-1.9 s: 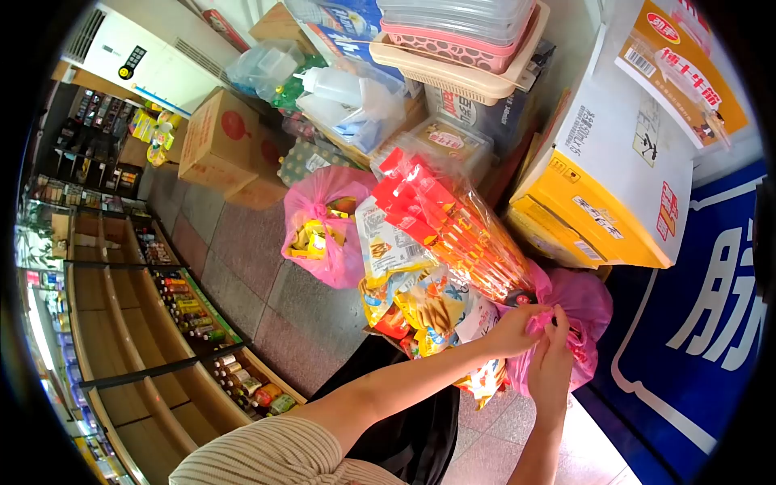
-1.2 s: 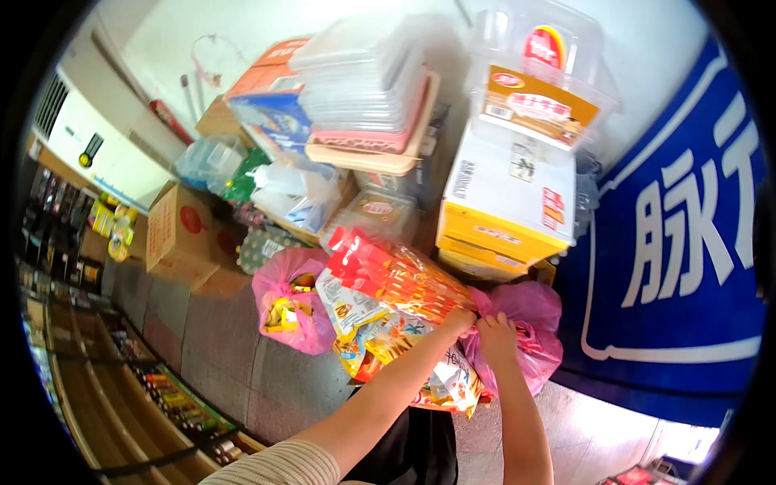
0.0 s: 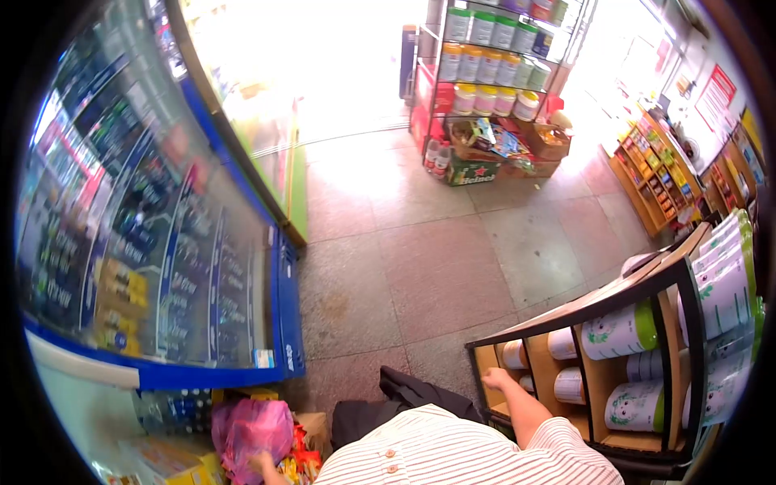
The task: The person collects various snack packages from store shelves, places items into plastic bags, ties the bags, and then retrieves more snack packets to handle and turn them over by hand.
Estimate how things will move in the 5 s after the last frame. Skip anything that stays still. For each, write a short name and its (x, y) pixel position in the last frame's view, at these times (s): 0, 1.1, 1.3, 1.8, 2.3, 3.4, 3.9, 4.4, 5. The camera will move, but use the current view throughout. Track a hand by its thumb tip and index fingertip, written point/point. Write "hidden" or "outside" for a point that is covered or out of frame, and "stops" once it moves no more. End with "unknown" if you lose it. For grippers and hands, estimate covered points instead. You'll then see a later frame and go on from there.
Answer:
left hand: (260, 451)/(245, 456) (490, 135)/(488, 137) (515, 148)/(511, 151) (536, 127)/(531, 128) (628, 144)/(626, 144) (687, 181)/(686, 182) (709, 189)/(708, 189) (716, 191)/(715, 192) (734, 229)/(733, 230)
right hand: (481, 381)/(485, 380) (523, 278)/(521, 283) (565, 230)/(563, 233) (619, 192)/(617, 193) (621, 215)/(619, 219) (693, 228)/(692, 228) (718, 235)/(717, 236) (711, 242)/(711, 244) (721, 261)/(719, 262)

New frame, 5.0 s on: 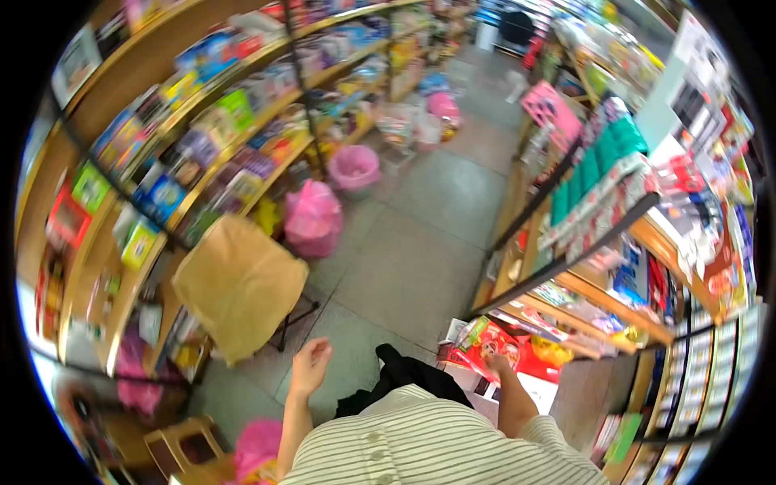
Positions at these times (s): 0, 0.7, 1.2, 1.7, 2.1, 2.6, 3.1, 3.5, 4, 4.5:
left hand: (325, 356)/(323, 347) (482, 279)/(484, 274) (557, 437)/(555, 434) (605, 406)/(601, 401) (676, 391)/(674, 389) (688, 344)/(685, 342) (691, 283)/(689, 283) (687, 276)/(684, 278) (691, 257)/(688, 258) (691, 215)/(690, 217)
right hand: (483, 362)/(487, 365) outside outside outside (635, 468)/(633, 468) (702, 362)/(702, 362) (696, 338)/(697, 338) (700, 291)/(700, 292) (688, 230)/(686, 230) (677, 207)/(676, 207)

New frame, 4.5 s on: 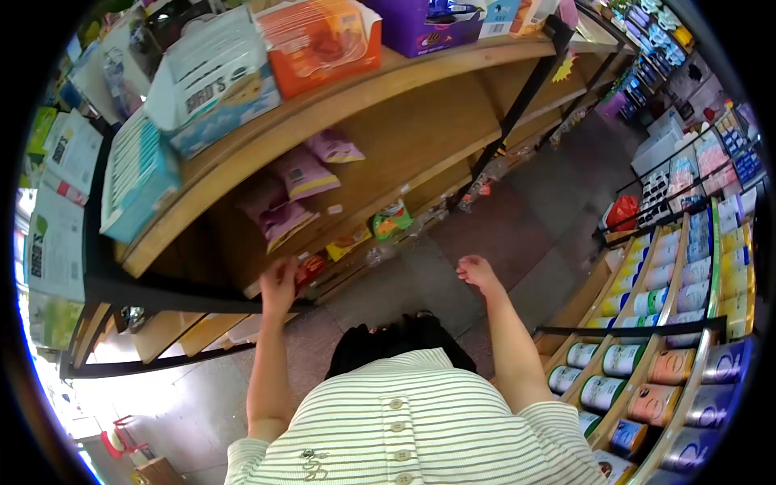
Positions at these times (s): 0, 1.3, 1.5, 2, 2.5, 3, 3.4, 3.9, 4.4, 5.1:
yellow and black snack packets: hidden (513, 153) (513, 153) (516, 152) (560, 194) (533, 291) (516, 317) (394, 347) (301, 243) (317, 250)
purple snack bag: (278, 213) (278, 213) (278, 213) (278, 213) (278, 213) (278, 213) (278, 213) (278, 213) (274, 230) (270, 255)
pair of purple snack bags: (316, 161) (316, 161) (316, 161) (316, 161) (316, 161) (316, 161) (316, 161) (326, 171) (335, 198) hidden
left hand: (294, 261)/(297, 265) (539, 342)/(539, 341) (567, 313)/(566, 314) (573, 269)/(571, 272) (566, 216)/(558, 221) (541, 289)/(525, 292) (524, 310)/(506, 313) (407, 343)/(395, 344) (300, 236)/(292, 240) (320, 245)/(304, 246)
right hand: (457, 263)/(456, 262) (528, 162)/(526, 156) (516, 142)/(515, 135) (507, 144)/(503, 140) (562, 193)/(554, 196) (534, 281)/(520, 274) (517, 295)/(501, 290) (323, 175)/(319, 156) (313, 182)/(298, 160) (352, 156)/(343, 146)

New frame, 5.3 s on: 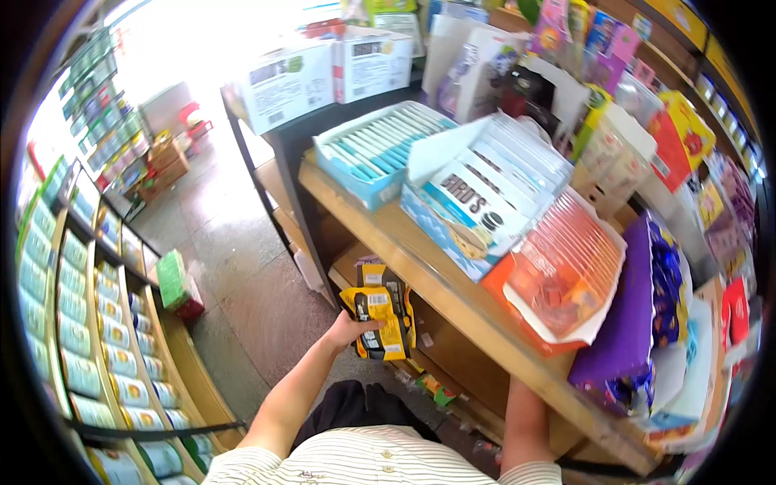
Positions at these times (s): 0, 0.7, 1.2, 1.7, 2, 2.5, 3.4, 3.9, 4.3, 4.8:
yellow and black snack packets: (380, 316) (283, 317) (214, 317) (186, 282) (161, 251) (160, 176) (239, 83) (307, 47) (361, 41) (428, 49)
purple snack bag: (369, 262) (324, 265) (238, 292) (214, 265) (193, 244) (191, 177) (255, 91) (329, 64) (374, 60) (438, 67)
pair of purple snack bags: hidden (471, 311) (463, 309) (481, 343) (357, 351) (226, 211) (292, 108) (340, 100) (393, 92) (444, 101)
left hand: (380, 325)/(379, 309) (284, 329)/(288, 316) (208, 327)/(209, 314) (187, 291)/(188, 282) (161, 259)/(163, 253) (155, 183)/(158, 177) (235, 81)/(238, 80) (303, 48)/(308, 47) (354, 42)/(359, 40) (424, 48)/(429, 48)
right hand: (487, 318)/(491, 309) (477, 341)/(477, 336) (448, 331)/(455, 332) (454, 356)/(459, 356) (302, 338)/(307, 345) (201, 198)/(201, 202) (275, 91)/(274, 94) (324, 79)/(322, 81) (377, 72)/(377, 75) (433, 78)/(433, 80)

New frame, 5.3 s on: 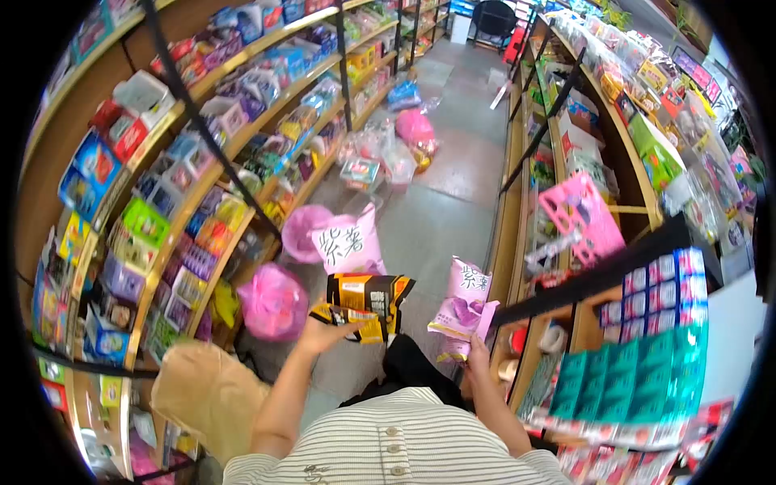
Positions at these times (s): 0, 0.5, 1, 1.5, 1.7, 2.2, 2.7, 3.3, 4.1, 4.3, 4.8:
yellow and black snack packets: (364, 307) (380, 151) (434, 60) (473, 49) (476, 37) (482, 20) (493, 18) (508, 44) (522, 79) stops
purple snack bag: (350, 249) (358, 143) (429, 65) (459, 56) (461, 44) (473, 27) (485, 26) (508, 57) (530, 93) stops
pair of purple snack bags: (464, 306) (466, 146) (504, 134) (509, 91) (507, 73) (501, 54) (506, 51) (516, 75) (527, 106) (529, 96) (526, 95)
left hand: (361, 328)/(355, 310) (384, 161)/(378, 155) (431, 63)/(429, 60) (474, 49)/(468, 49) (478, 38)/(474, 38) (482, 19)/(480, 21) (493, 17)/(491, 18) (505, 42)/(504, 44) (521, 77)/(521, 79) stops
right hand: (475, 335)/(465, 333) (477, 150)/(470, 154) (505, 118)/(498, 120) (516, 77)/(513, 80) (514, 60)/(511, 63) (507, 41)/(505, 43) (511, 38)/(509, 40) (516, 60)/(514, 62) (524, 91)/(526, 93) (527, 82)/(529, 82) (531, 55)/(535, 54)

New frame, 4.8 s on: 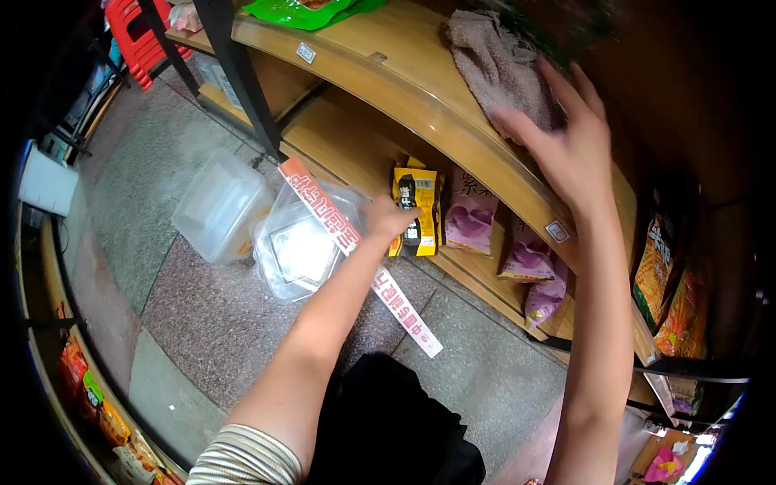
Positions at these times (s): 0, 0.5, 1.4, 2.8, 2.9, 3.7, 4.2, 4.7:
yellow and black snack packets: (415, 210) (427, 216) (263, 406) (251, 366) (251, 348) (241, 278) (293, 251) (338, 244)
mauve cleaning cloth: (500, 73) (555, 132) (588, 280) (409, 288) (448, 321) (409, 267) (457, 239) (445, 279)
left hand: (417, 212)/(395, 202) (425, 214)/(407, 200) (236, 418)/(234, 366) (246, 399)/(256, 351) (252, 379)/(249, 323) (232, 304)/(226, 249) (264, 261)/(276, 209) (327, 266)/(323, 224)
right hand: (519, 112)/(547, 70) (559, 164)/(585, 132) (491, 409)/(564, 331) (352, 380)/(434, 291) (429, 401)/(499, 298) (388, 347)/(475, 227) (481, 231)/(431, 220) (389, 287)/(433, 228)

